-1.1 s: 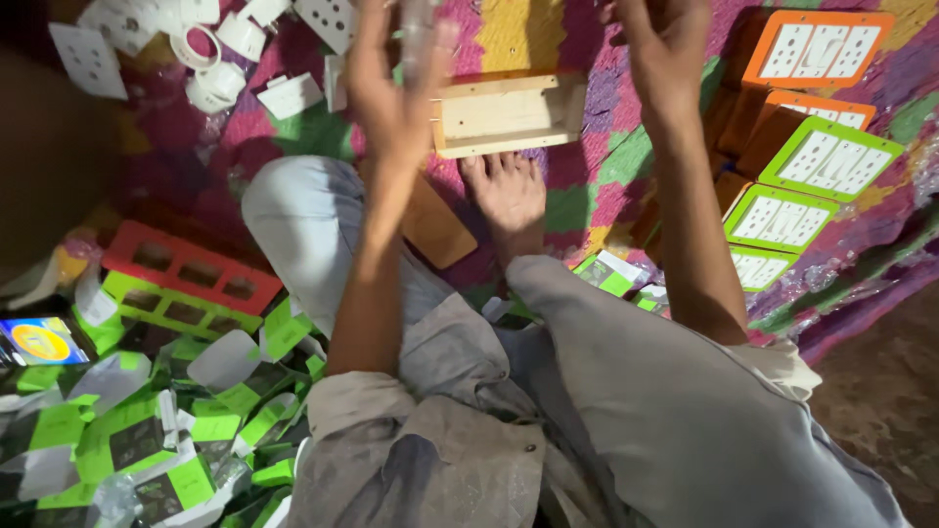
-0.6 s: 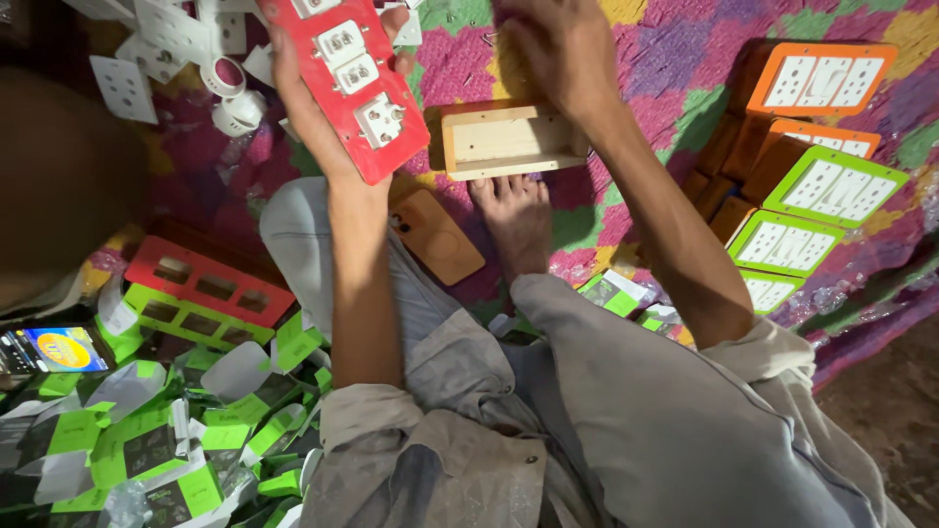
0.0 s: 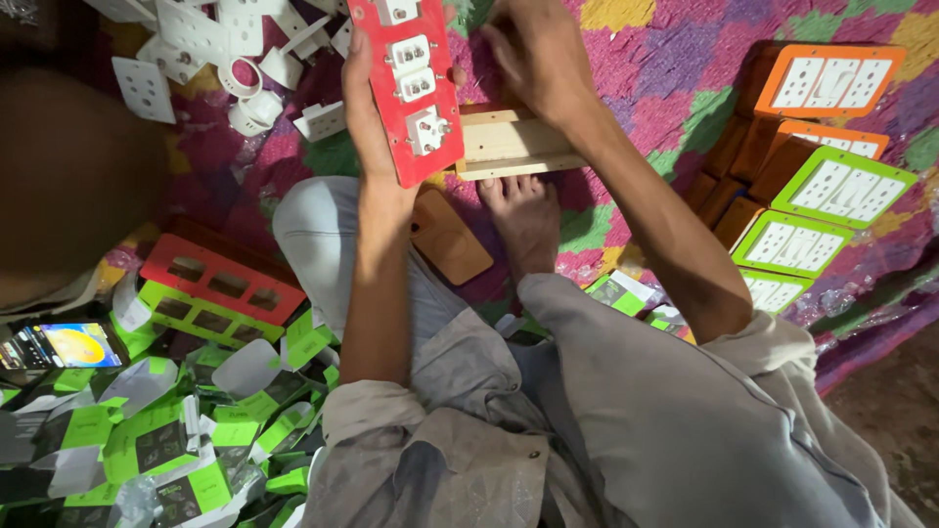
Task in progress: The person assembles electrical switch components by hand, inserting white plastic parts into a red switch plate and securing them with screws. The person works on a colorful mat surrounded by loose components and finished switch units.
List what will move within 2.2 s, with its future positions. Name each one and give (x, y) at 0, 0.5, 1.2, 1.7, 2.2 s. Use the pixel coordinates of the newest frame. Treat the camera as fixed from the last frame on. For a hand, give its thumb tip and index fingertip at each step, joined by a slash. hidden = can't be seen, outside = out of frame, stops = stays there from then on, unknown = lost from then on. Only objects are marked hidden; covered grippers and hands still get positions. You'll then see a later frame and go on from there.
red switch plate with white sockets: (411, 70) (434, 75) (451, 85) (450, 86) (439, 83)
left hand: (351, 29)/outside (378, 35)/(439, 16) (399, 38)/(468, 39) (398, 39)/(468, 37) (380, 39)/(459, 40)
right hand: (478, 26)/(487, 13) (508, 22)/(499, 7) (490, 25)/(484, 13) (487, 28)/(491, 18) (478, 72)/(483, 21)

